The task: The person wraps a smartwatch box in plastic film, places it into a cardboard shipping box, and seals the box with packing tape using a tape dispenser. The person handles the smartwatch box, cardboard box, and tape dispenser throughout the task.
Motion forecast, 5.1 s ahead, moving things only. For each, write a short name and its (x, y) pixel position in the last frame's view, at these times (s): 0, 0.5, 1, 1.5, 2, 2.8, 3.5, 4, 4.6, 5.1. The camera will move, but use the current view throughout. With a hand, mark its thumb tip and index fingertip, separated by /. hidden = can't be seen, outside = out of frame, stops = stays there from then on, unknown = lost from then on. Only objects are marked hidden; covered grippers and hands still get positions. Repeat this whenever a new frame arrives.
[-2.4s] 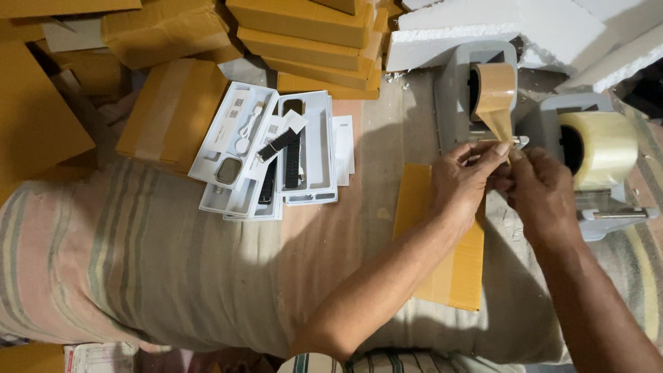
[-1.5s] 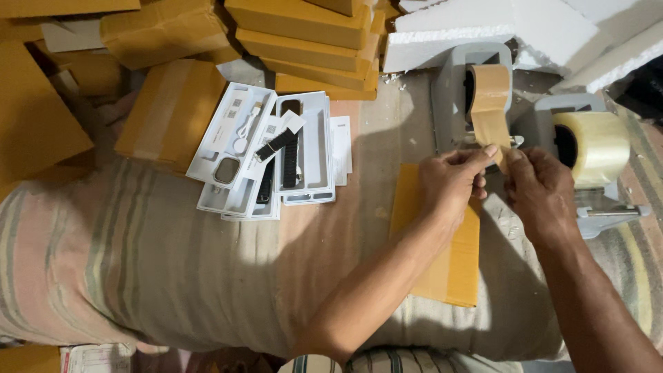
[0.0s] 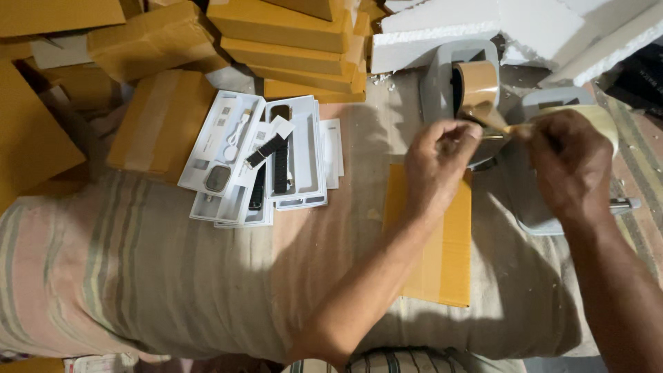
crumpled strip of brown tape: (499, 122) (501, 125) (486, 152) (487, 159) (485, 163) (480, 161) (503, 200) (592, 234) (611, 222) (613, 233)
left hand: (477, 133)/(467, 133) (471, 113)/(467, 117) (474, 149)/(479, 155) (473, 152)/(481, 169) (472, 152)/(477, 168) (473, 150)/(474, 164) (466, 185)/(467, 191) (468, 224)/(461, 230) (470, 227)/(467, 228) (437, 118)/(429, 126)
right hand: (523, 132)/(524, 131) (529, 131)/(527, 137) (500, 178)/(495, 175) (504, 185)/(494, 179) (495, 199)/(489, 179) (493, 152)/(484, 165) (512, 208)/(497, 208) (588, 227)/(596, 227) (625, 213)/outside (512, 169)/(510, 157)

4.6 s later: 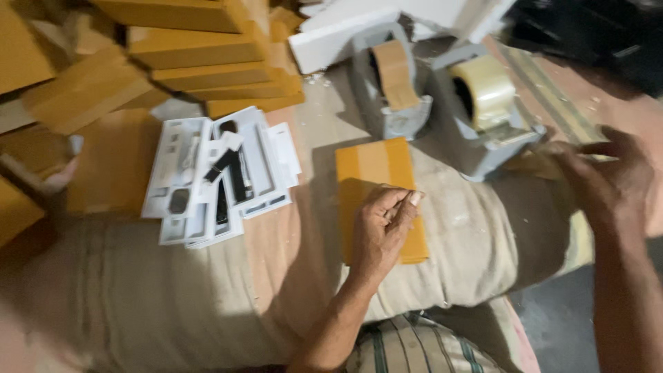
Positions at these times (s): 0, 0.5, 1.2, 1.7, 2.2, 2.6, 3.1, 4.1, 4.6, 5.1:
crumpled strip of brown tape: (537, 162) (524, 167) stops
flat strip of brown tape: hidden (403, 94) (415, 98) (419, 113) (415, 128) (419, 135) (411, 142) (412, 155) (422, 163) (370, 157)
left hand: (417, 196)/(416, 199) (369, 107)/(367, 117) (402, 134)/(392, 119) (395, 142)/(386, 141) (349, 141)/(350, 136) (406, 113)/(399, 136) (412, 117)/(406, 121) (411, 135)/(406, 145) (413, 143)/(407, 140) (346, 161)/(341, 157)
right hand: (553, 152)/(604, 130) (441, 136)/(439, 126) (423, 102)/(433, 92) (427, 121)/(439, 115) (427, 138)/(434, 135) (430, 143)/(446, 137) (419, 155)/(422, 160) (419, 167)/(419, 177) (433, 177)/(437, 185) (381, 152)/(386, 130)

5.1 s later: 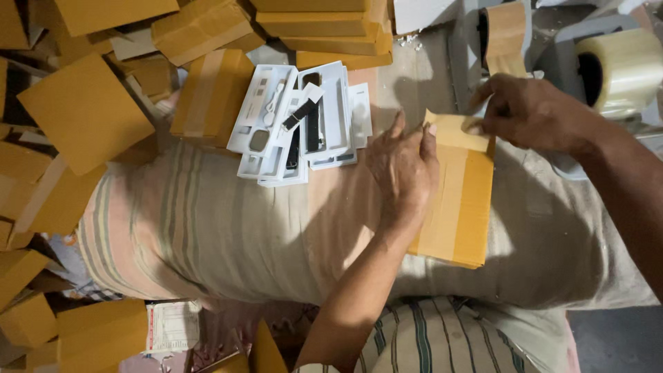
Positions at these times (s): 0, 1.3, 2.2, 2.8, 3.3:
flat yellow-brown cardboard box: (452, 197) (452, 198) (488, 178) (488, 189) (487, 204)
flat strip of brown tape: (457, 132) (454, 138) (490, 143) (499, 171) (499, 193)
left hand: (431, 131)/(425, 126) (430, 138)/(424, 128) (482, 149)/(441, 110) (486, 195)/(456, 167) (448, 187)/(429, 171)
right hand: (472, 128)/(483, 105) (473, 139)/(490, 112) (494, 154)/(553, 101) (494, 194)/(546, 176) (564, 199)/(577, 187)

